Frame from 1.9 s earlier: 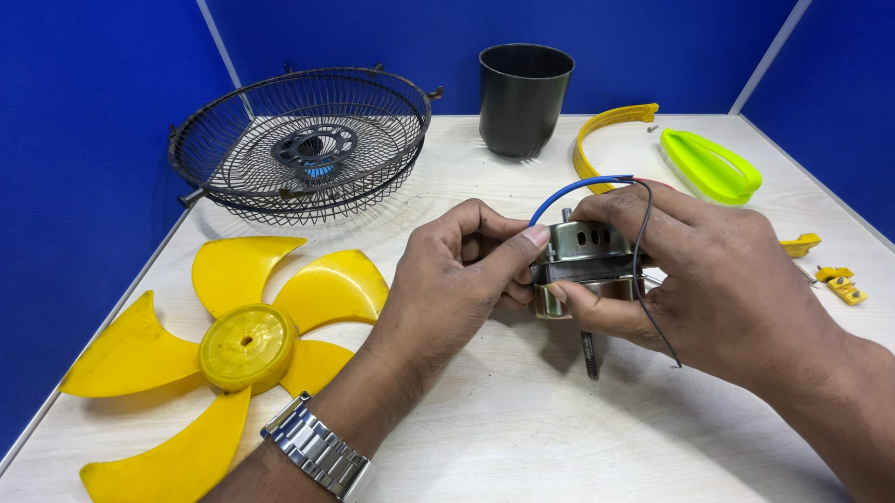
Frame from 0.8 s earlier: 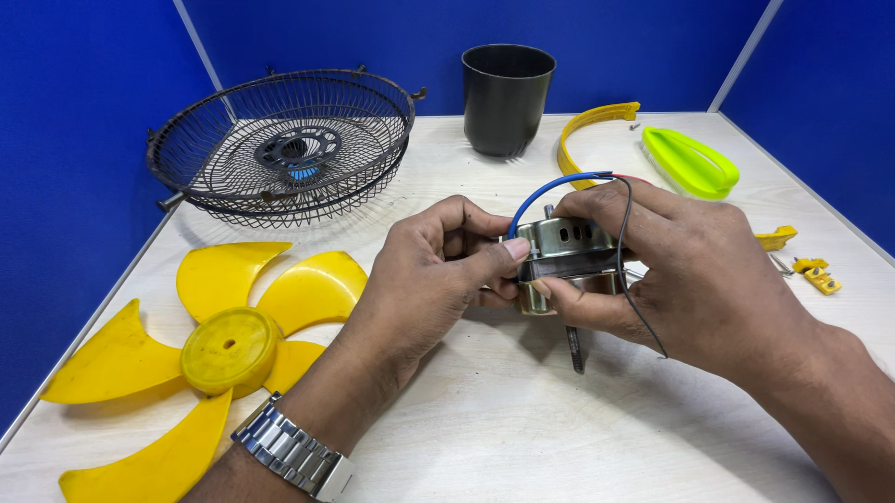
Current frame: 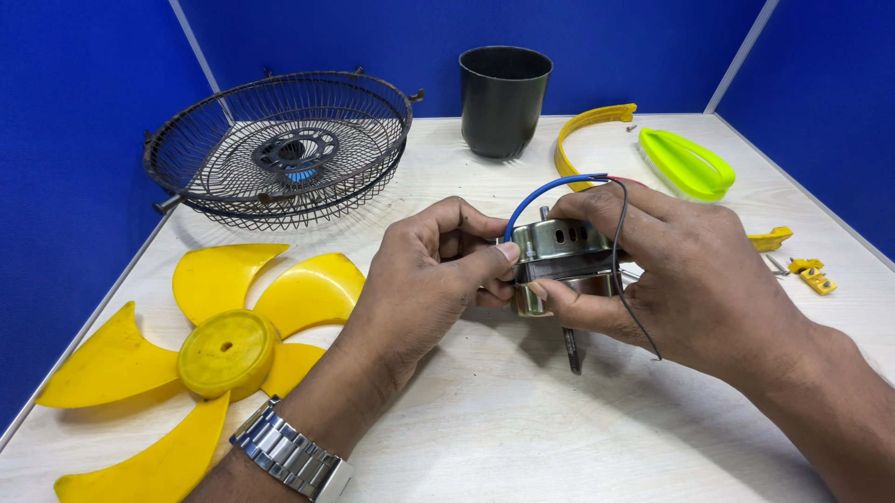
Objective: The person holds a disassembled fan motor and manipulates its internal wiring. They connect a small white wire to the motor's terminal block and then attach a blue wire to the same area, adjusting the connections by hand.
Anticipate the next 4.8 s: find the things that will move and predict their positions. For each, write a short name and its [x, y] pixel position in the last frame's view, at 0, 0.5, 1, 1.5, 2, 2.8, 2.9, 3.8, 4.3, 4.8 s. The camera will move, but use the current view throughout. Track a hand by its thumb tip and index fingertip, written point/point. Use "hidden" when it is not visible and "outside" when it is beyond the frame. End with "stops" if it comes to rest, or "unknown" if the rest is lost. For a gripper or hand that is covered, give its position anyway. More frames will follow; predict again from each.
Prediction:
left hand: [516, 247]/[513, 238] [521, 246]/[513, 242] [527, 247]/[513, 244] [539, 249]/[515, 247] [519, 245]/[513, 240] [519, 245]/[514, 242] [524, 239]/[515, 245] [513, 226]/[504, 241] [536, 246]/[508, 261] [519, 254]/[493, 265]

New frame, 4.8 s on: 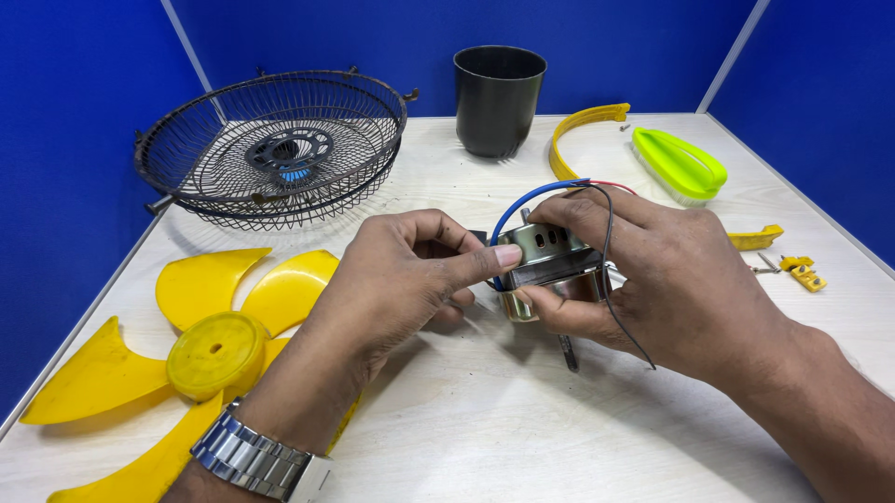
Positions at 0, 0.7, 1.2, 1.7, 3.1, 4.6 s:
metal fan motor with wires: [550, 270] [553, 268] [547, 273] [545, 272] [542, 265] [531, 278]
left hand: [512, 256]/[487, 267] [526, 250]/[495, 278] [516, 262]/[486, 285] [497, 277]/[481, 291] [500, 294]/[487, 282] [492, 269]/[476, 287]
right hand: [530, 308]/[542, 221] [527, 307]/[539, 216] [529, 314]/[538, 226] [517, 313]/[521, 219] [518, 305]/[492, 254] [510, 308]/[505, 250]

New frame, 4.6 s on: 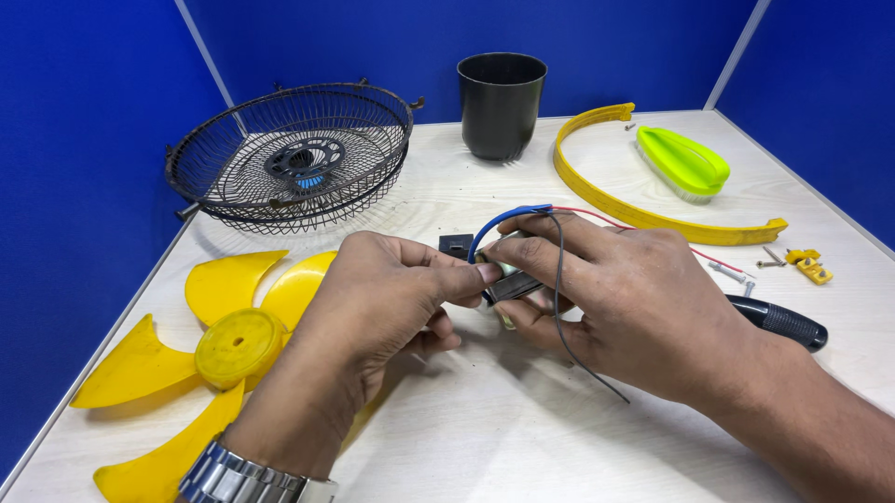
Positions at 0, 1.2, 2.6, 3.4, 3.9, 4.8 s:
left hand: [487, 274]/[473, 291] [493, 258]/[477, 265] [494, 261]/[495, 284] [492, 271]/[470, 302] [496, 265]/[479, 272] [497, 266]/[480, 275]
right hand: [504, 312]/[498, 255] [515, 305]/[519, 228] [515, 307]/[519, 242] [509, 314]/[510, 249] [513, 308]/[523, 240] [514, 309]/[518, 240]

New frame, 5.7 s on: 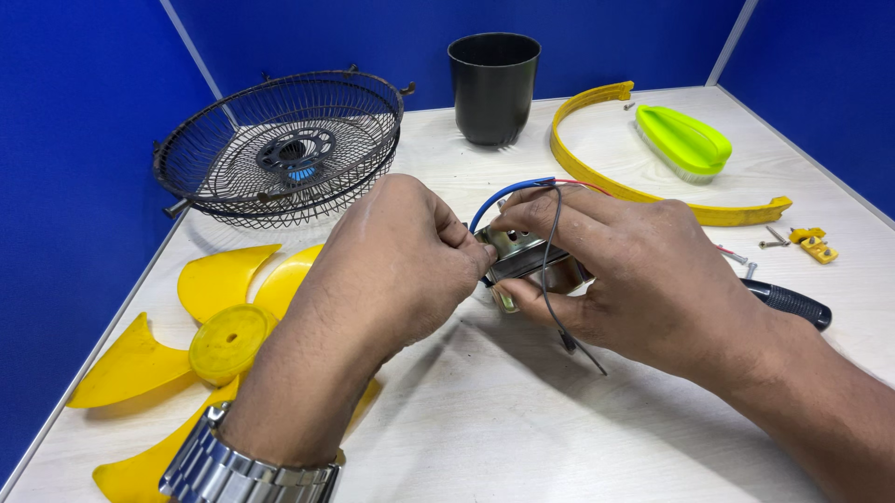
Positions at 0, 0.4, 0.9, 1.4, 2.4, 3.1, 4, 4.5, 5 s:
metal fan motor with wires: [531, 261] [537, 260] [536, 244] [526, 239] [530, 243] [526, 248] [521, 246] stops
small silver bolt with nut: [734, 256] [734, 256] [734, 256] [734, 256] [734, 256] [734, 256] [580, 170] [519, 222] [519, 218]
left hand: [490, 256]/[459, 274] [492, 251]/[472, 273] [488, 234]/[478, 245] [499, 253]/[478, 228] [525, 304]/[482, 258] [510, 263]/[474, 247] [495, 231]/[475, 208] [514, 243]/[512, 211] [502, 235]/[502, 215]
right hand: [510, 301]/[504, 228] [511, 290]/[509, 216] [522, 263]/[515, 203] [552, 204]/[527, 181] [581, 212]/[552, 198] [727, 215]/[739, 210] [609, 186]/[605, 182] [551, 224]/[542, 211] [550, 239]/[542, 228]

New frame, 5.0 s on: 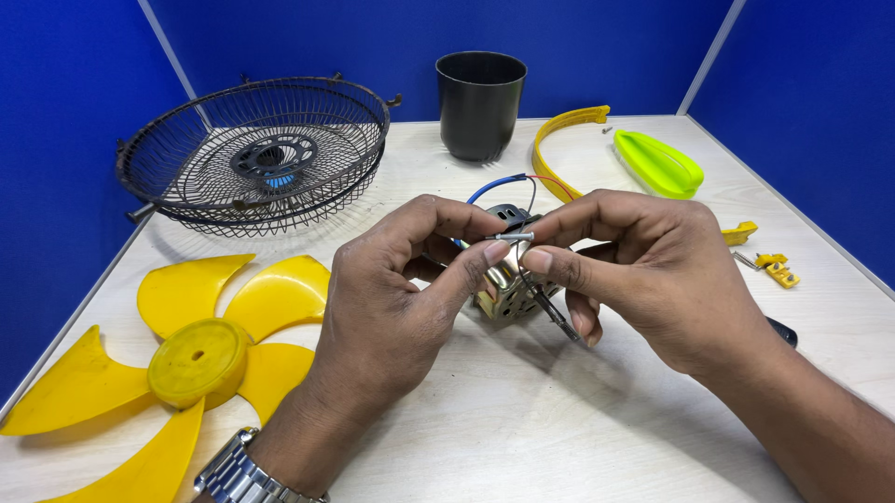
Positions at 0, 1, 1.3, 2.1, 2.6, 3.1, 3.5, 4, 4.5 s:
left hand: [497, 253]/[496, 234] [514, 260]/[482, 218] [488, 231]/[484, 246] [506, 250]/[491, 240] [505, 255]/[491, 250] [506, 250]/[495, 247] [508, 264]/[489, 234] [500, 256]/[488, 230] [492, 239]/[481, 261]

